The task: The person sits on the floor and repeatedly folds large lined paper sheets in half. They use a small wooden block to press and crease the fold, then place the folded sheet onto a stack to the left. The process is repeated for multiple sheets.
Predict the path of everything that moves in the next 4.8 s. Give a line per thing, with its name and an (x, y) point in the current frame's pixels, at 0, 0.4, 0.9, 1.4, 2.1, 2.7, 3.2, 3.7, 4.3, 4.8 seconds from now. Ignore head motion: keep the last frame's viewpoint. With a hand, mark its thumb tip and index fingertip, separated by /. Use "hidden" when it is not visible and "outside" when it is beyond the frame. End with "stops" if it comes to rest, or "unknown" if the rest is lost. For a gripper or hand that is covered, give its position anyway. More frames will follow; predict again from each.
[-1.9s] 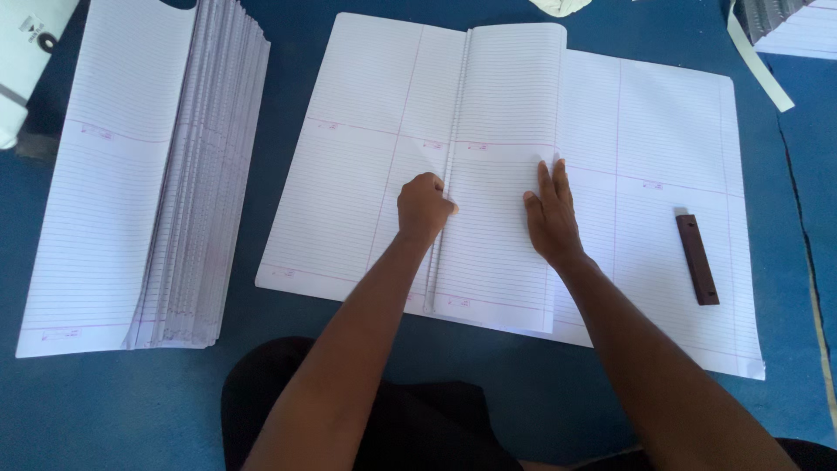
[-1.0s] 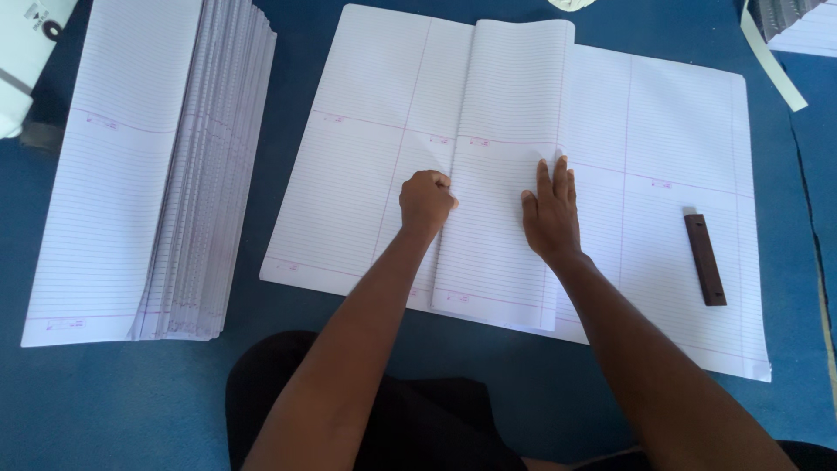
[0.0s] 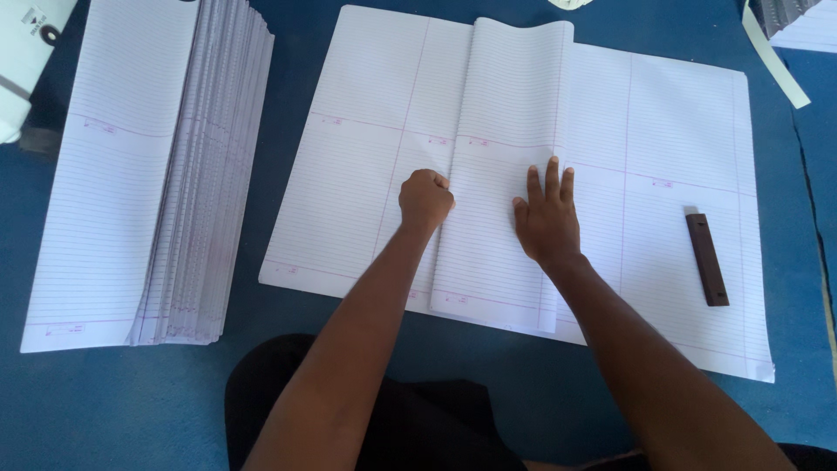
dark wooden block: (708, 259) (708, 259) (708, 259) (716, 266) (714, 260) (566, 204) (563, 187) (563, 113) (550, 47) (548, 12)
left hand: (447, 201)/(445, 197) (462, 189)/(464, 169) (471, 208)/(465, 187) (478, 222)/(477, 171) (479, 223)/(488, 154) (477, 223)/(486, 156) (477, 224)/(487, 153) (480, 207)/(487, 157) (476, 203)/(484, 154) (475, 200)/(483, 152)
right hand: (516, 199)/(535, 169) (517, 200)/(536, 168) (625, 217)/(640, 190) (692, 287)/(705, 271) (697, 276)/(717, 248) (567, 224)/(537, 200) (573, 223)/(545, 197) (576, 157)/(550, 137) (571, 106)/(550, 82) (573, 74)/(559, 49)

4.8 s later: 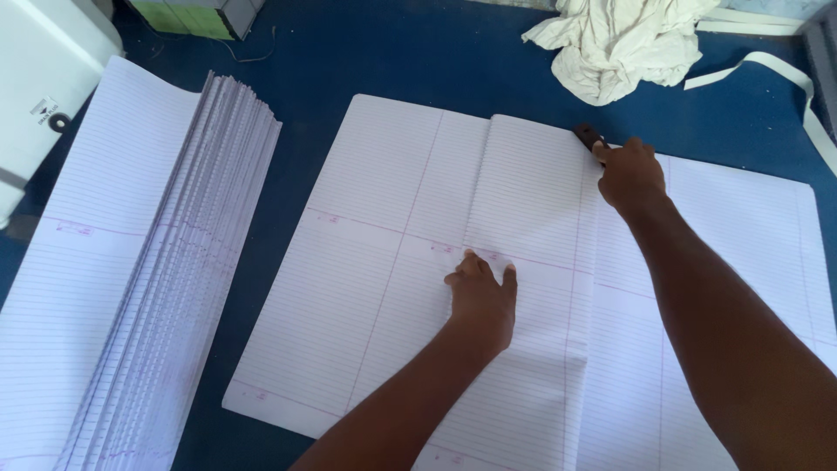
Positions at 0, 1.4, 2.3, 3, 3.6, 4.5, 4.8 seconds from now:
folded lined paper bundle: (526, 281) (530, 288) (537, 289) (543, 291) (541, 299) (527, 292) (529, 290)
dark wooden block: (596, 144) (590, 260) (579, 397) outside (715, 431) outside outside
left hand: (493, 323)/(505, 264) (493, 310)/(492, 263) (489, 319)/(481, 278) (501, 325)/(499, 318) (583, 380)/(569, 342) (583, 349)/(569, 303) (585, 312)/(576, 289)
right hand: (611, 175)/(595, 147) (621, 284)/(586, 252) (614, 419)/(566, 387) outside (751, 465)/(721, 402) outside (744, 390)/(756, 367)

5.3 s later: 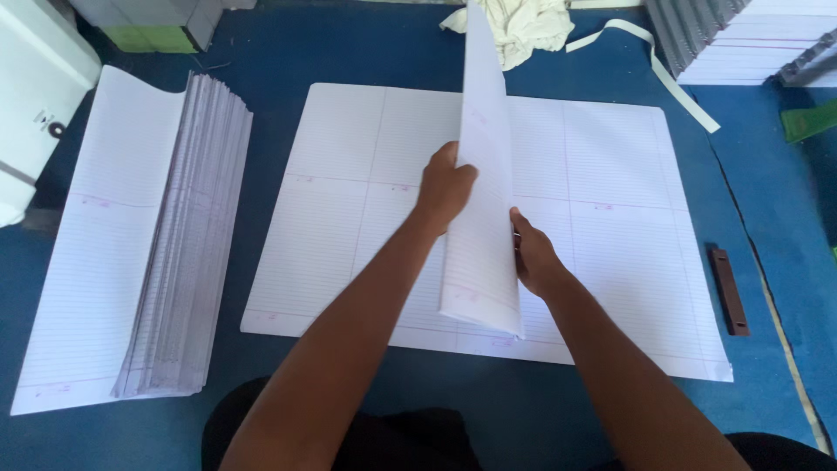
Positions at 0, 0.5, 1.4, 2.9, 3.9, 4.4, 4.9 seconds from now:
folded lined paper bundle: (485, 177) (445, 213) (340, 163) (150, 235) (125, 221) stops
left hand: (469, 171)/(473, 151) (412, 224)/(397, 214) (278, 170)/(268, 140) (61, 260)/(37, 240) (226, 226)/(227, 216) (368, 268)/(365, 258) (477, 300)/(460, 268)
right hand: (515, 210)/(496, 227) (468, 234)/(480, 240) (340, 189)/(362, 177) (116, 285)/(151, 246) (284, 251)/(294, 225) (487, 262)/(488, 244) (599, 294)/(598, 263)

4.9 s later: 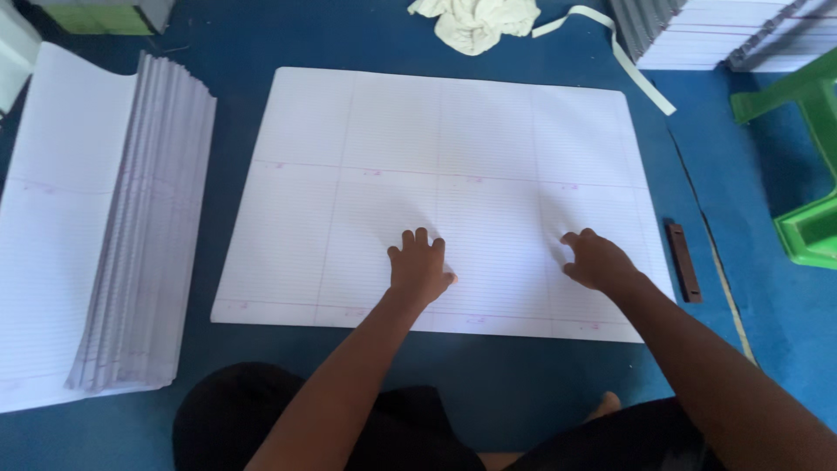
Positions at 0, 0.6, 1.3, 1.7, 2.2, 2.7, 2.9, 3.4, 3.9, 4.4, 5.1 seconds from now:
bunch of large lined sheets: (435, 200) (435, 200) (435, 200) (439, 209) (443, 210) (442, 213) (438, 212) (438, 214) (432, 216) stops
left hand: (452, 280)/(435, 250) (475, 279)/(475, 256) (564, 339)/(563, 297) (565, 334)/(562, 301) (645, 308)/(616, 287) (682, 362)/(678, 334) (677, 345)/(673, 335) (681, 349)/(672, 339) (674, 292)/(646, 269) (652, 260)/(626, 251) (611, 204)/(599, 216)
right hand: (568, 269)/(567, 239) (660, 293)/(678, 293) (664, 291)/(675, 298) (674, 288)/(678, 295) (702, 335)/(696, 356) (704, 326)/(701, 357) (708, 331)/(706, 363) (726, 320)/(710, 345) (698, 342)/(694, 364) (693, 341)/(704, 366) (681, 362)/(689, 361)

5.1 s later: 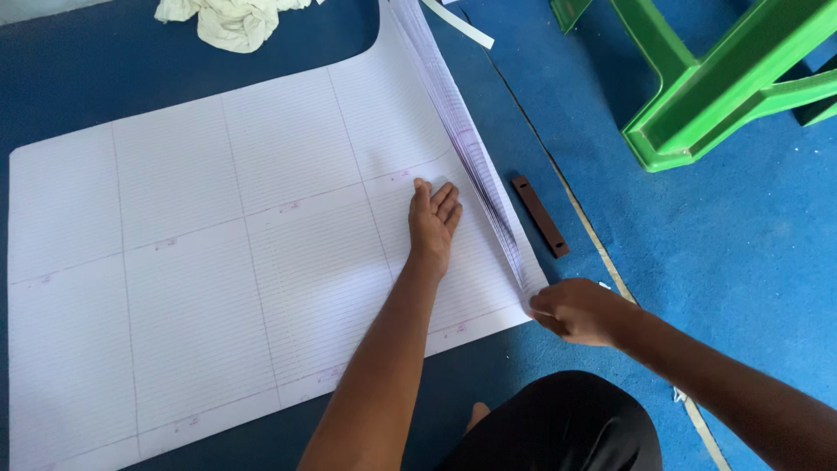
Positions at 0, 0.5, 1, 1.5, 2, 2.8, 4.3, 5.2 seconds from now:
left hand: (416, 181)/(426, 188) (421, 166)/(429, 172) (471, 184)/(431, 170) (470, 189)/(421, 161) (480, 186)/(459, 178) (474, 189)/(464, 176) (482, 188)/(466, 176) (464, 194)/(464, 199)
right hand: (533, 321)/(541, 316) (535, 323)/(534, 319) (535, 323)/(537, 318) (537, 324)/(537, 316) (538, 323)/(538, 316) (539, 323)/(541, 317) (539, 323)/(540, 317) (528, 287)/(558, 284)

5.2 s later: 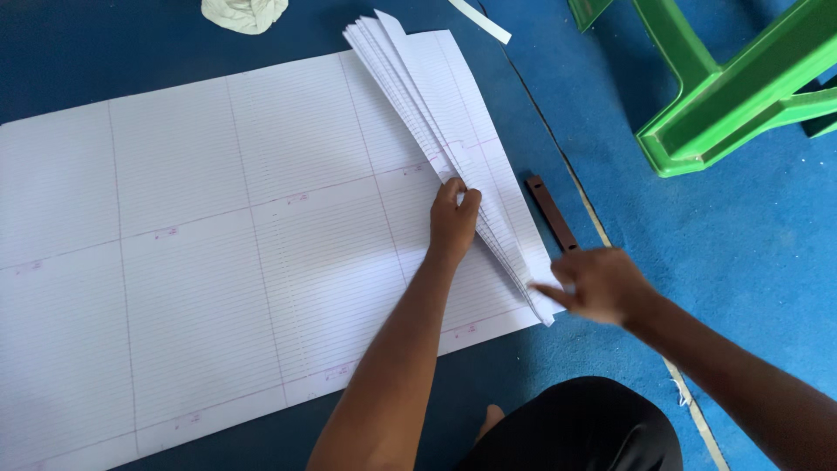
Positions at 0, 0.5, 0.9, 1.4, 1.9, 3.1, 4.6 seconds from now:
bunch of large lined sheets: (254, 239) (250, 240) (251, 239) (242, 249) (235, 240) (239, 230) (223, 199)
left hand: (475, 193)/(475, 198) (475, 180)/(428, 157) (519, 257)/(526, 268) (376, 349)/(409, 345) (170, 384)/(193, 364) outside outside
right hand: (538, 292)/(568, 289) (501, 219)/(512, 200) (521, 242)/(523, 211) (524, 227)/(522, 199) (518, 221)/(522, 191) (489, 161)/(513, 167) (444, 59)/(459, 64)

